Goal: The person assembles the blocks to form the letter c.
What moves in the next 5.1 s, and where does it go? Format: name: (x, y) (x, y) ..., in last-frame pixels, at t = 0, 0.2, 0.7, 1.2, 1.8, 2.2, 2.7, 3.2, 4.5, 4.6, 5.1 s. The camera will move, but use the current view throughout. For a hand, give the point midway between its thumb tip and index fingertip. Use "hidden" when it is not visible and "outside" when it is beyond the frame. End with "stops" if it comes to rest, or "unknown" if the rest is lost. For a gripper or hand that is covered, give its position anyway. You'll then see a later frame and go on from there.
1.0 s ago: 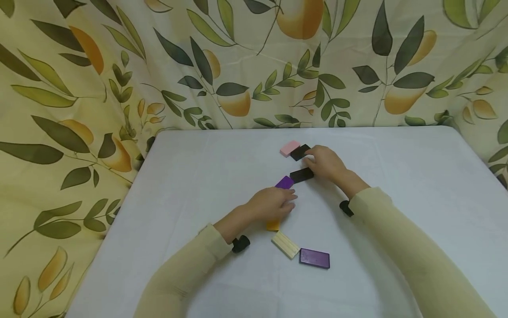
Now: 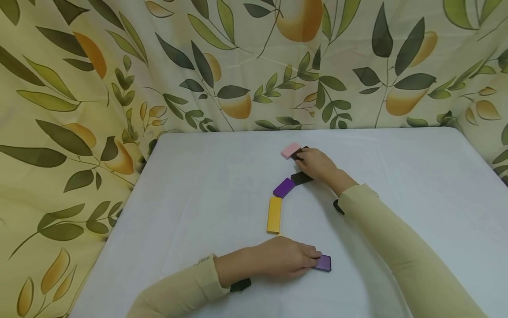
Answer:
black rectangular block: (300, 153) (300, 153) (323, 153) (336, 162) (341, 176) (341, 187) (341, 196) (340, 206) (343, 228) (343, 229) (343, 238)
right hand: (306, 158) (306, 159) (328, 158) (347, 164) (350, 181) (352, 191) (351, 203) (349, 213) (351, 237) (351, 238) (353, 246)

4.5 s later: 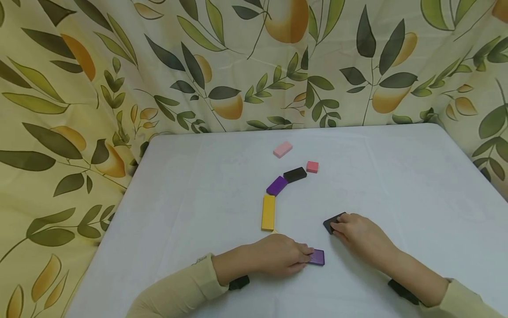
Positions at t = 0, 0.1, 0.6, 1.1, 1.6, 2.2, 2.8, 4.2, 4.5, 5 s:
black rectangular block: (334, 223) (334, 223) (335, 231) (335, 240) (336, 246) (334, 250) (332, 253) stops
right hand: (342, 231) (342, 232) (344, 239) (346, 247) (346, 253) (345, 257) (342, 255) (333, 257) stops

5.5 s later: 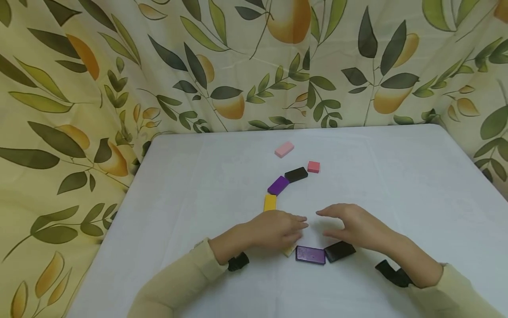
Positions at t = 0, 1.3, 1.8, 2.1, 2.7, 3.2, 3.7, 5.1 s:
light pink rectangular block: (284, 149) (284, 149) (281, 150) (280, 149) (303, 150) (318, 156) (325, 162) (321, 177)
left hand: (314, 231) (307, 183) stops
right hand: (330, 224) (300, 155) (287, 155) (286, 156) (313, 154) (330, 158) (338, 165) (331, 181)

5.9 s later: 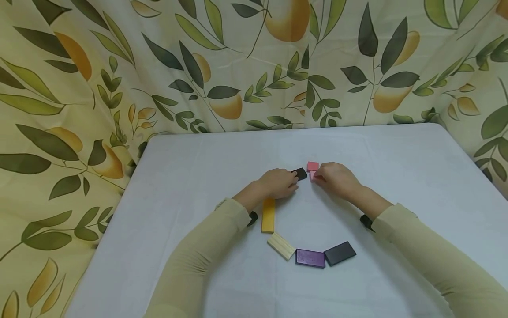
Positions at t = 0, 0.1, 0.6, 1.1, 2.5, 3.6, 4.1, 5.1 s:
left hand: (306, 185) (306, 185) (306, 186) (306, 185) (307, 183) (315, 192) (341, 249) (344, 266)
right hand: (324, 180) (324, 179) (322, 177) (321, 175) (320, 174) (328, 158) (319, 160) (322, 160)

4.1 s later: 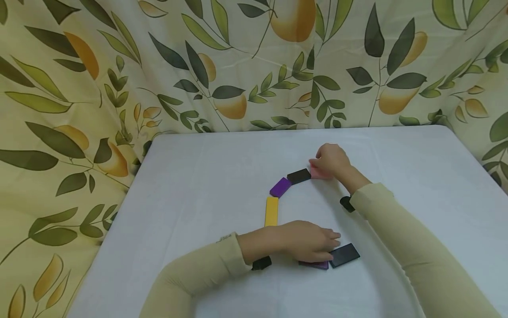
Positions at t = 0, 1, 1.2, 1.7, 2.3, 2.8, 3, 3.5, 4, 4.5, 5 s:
small coral pink square block: (314, 164) (314, 165) (324, 164) (344, 165) (353, 182) (356, 196) (355, 201) (356, 209) (359, 221) (359, 231) (359, 238)
left hand: (345, 251) (347, 268) unknown
right hand: (323, 161) (327, 161) (334, 160) (353, 164) (361, 180) (363, 196) (363, 200) (364, 208) (365, 221) (366, 230) (365, 237)

